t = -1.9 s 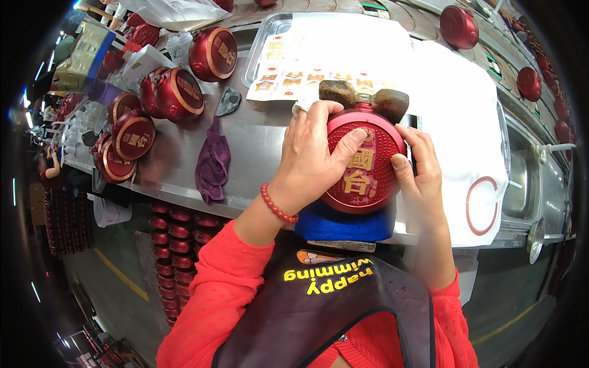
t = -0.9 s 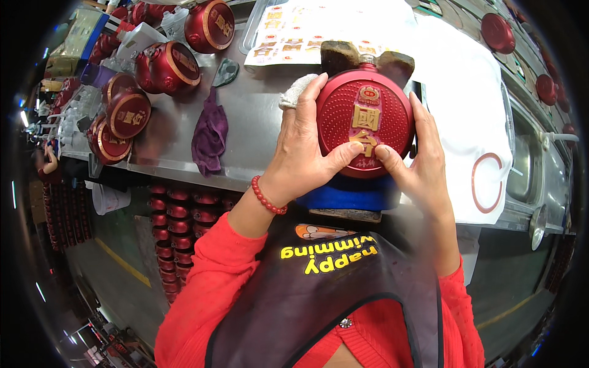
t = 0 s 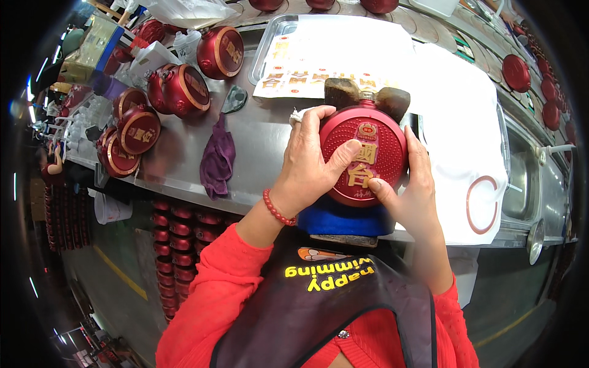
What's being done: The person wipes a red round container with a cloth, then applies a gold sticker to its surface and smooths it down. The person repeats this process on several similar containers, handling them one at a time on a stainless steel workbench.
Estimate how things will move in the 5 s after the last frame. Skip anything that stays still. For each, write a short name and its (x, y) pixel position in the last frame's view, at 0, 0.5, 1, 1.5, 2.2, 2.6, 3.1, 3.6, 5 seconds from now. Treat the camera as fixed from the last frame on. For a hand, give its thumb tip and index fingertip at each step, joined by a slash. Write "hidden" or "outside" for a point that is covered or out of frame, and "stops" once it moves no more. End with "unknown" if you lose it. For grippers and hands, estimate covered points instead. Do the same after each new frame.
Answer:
small white wiping cloth: (297, 116) (298, 114) (295, 131) (292, 149) (286, 232) hidden hidden hidden (287, 189)
green plastic scraper: (414, 124) (414, 124) (414, 124) (414, 124) hidden hidden hidden hidden (438, 204)
right hand: (368, 181)/(407, 129) (368, 181)/(407, 128) (371, 178)/(406, 125) (393, 173)/(415, 133) (410, 265)/(405, 243) (402, 239)/(405, 229) (390, 231)/(393, 223) (383, 229)/(386, 225) (437, 209)/(439, 206)

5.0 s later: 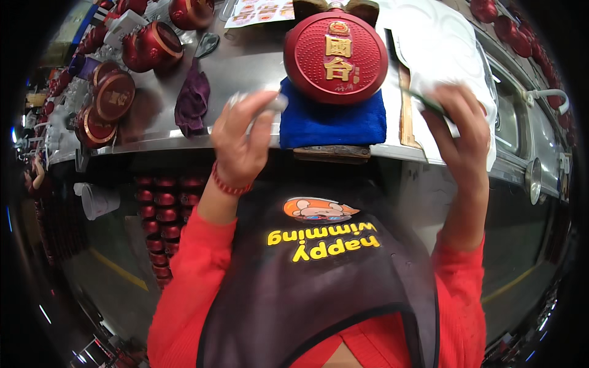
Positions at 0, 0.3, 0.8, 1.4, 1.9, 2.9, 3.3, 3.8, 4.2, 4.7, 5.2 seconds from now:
small white wiping cloth: (262, 102) (311, 32) (338, 57) (288, 116) (283, 108) (431, 50) (472, 92) (446, 80) (372, 8) (423, 23) (280, 8)
green plastic scraper: (428, 103) (340, 110) (412, 84) hidden hidden hidden hidden (480, 75) (486, 70) (500, 59) (444, 36)
gold ring-shaped sticker: (475, 128) (475, 128) (475, 128) (475, 128) (468, 121) (468, 69) (478, 83) (459, 59) (438, 50) (434, 46) (340, 22)
left hand: (264, 110)/(268, 93) (326, 72)/(318, 16) (348, 94)/(359, 52) (299, 136)/(302, 114) (291, 120)/(295, 99) (468, 84)/(464, 63) (478, 83)/(481, 87) (457, 75)/(446, 64) (399, 38)/(405, 25) (422, 52)/(418, 54) (319, 28)/(306, 32)
right hand: (428, 109)/(430, 102) (356, 102)/(346, 87) (404, 95)/(397, 75) (471, 133)/(461, 110) (467, 143)/(459, 127) (482, 60)/(489, 62) (501, 81)/(489, 66) (469, 49)/(464, 53) (438, 29)/(442, 30) (457, 50)/(465, 51) (362, 29)/(375, 31)

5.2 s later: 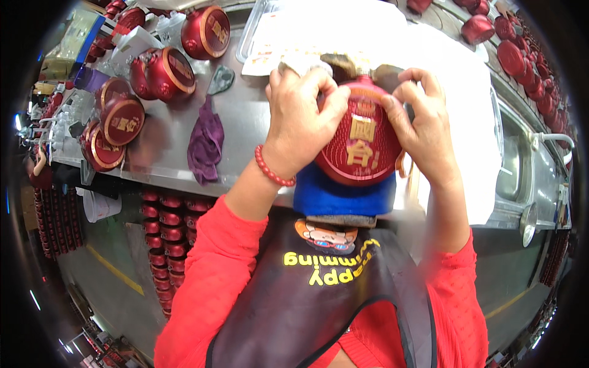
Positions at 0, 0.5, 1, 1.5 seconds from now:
green plastic scraper: (465, 125) (421, 100) (413, 108) (413, 111)
right hand: (386, 98)/(398, 101) (395, 113)/(391, 89) (389, 134)/(380, 100) (389, 131)/(380, 99)

